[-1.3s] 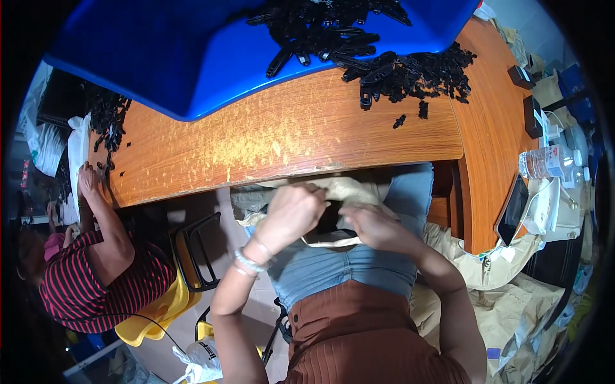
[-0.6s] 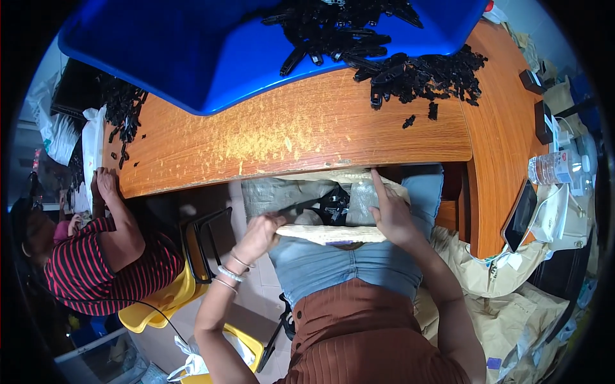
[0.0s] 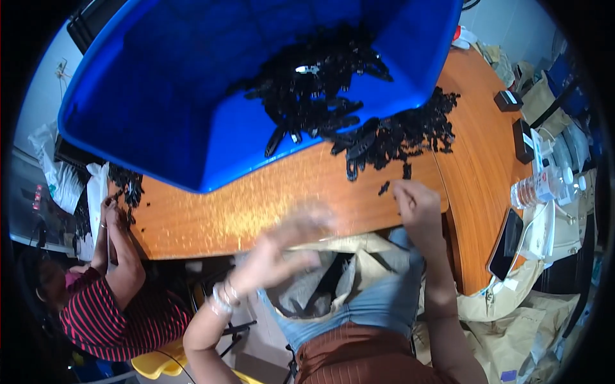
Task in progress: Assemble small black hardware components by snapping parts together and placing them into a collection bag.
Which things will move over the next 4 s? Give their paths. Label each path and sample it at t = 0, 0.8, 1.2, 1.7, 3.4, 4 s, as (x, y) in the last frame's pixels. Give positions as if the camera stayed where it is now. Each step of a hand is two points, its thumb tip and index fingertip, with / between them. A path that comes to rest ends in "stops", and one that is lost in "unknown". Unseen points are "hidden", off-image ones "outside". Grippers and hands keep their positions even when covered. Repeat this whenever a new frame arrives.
bunch of long black plastic parts: (309, 86) (307, 100) (317, 106) (325, 128) stops
small black plastic clip: hidden hidden hidden hidden (410, 157) (415, 179)
left hand: (317, 263)/(319, 238) (278, 71)/(264, 64) (291, 76)/(279, 68) (288, 98)/(275, 89) (381, 160)/(367, 158) (354, 172)/(350, 168)
right hand: (398, 189)/(398, 180) (337, 29)/(350, 20) (323, 47)/(326, 37) (326, 65)/(323, 53) (399, 156)/(404, 155) (416, 187)/(415, 175)

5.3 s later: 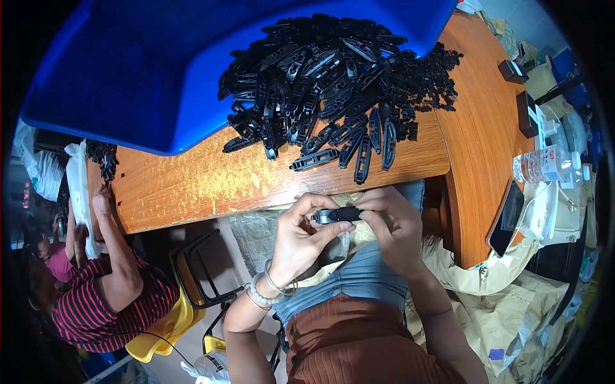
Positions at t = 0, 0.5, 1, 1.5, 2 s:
oblong black plastic housing: (334, 215) (345, 217) (321, 229) hidden hidden
oblong black plastic housing: (363, 159) (363, 159) (363, 159) (382, 144) (372, 173)
small black plastic clip: hidden hidden hidden (419, 129) (393, 174)
left hand: (346, 228)/(336, 208) (347, 227)/(345, 212) (329, 232)/(327, 225) (392, 153)/(376, 130) (385, 188)/(377, 164)
right hand: (369, 213)/(364, 208) (361, 227)/(361, 204) (396, 177)/(394, 171) (423, 133)/(425, 134) (403, 172)/(404, 160)

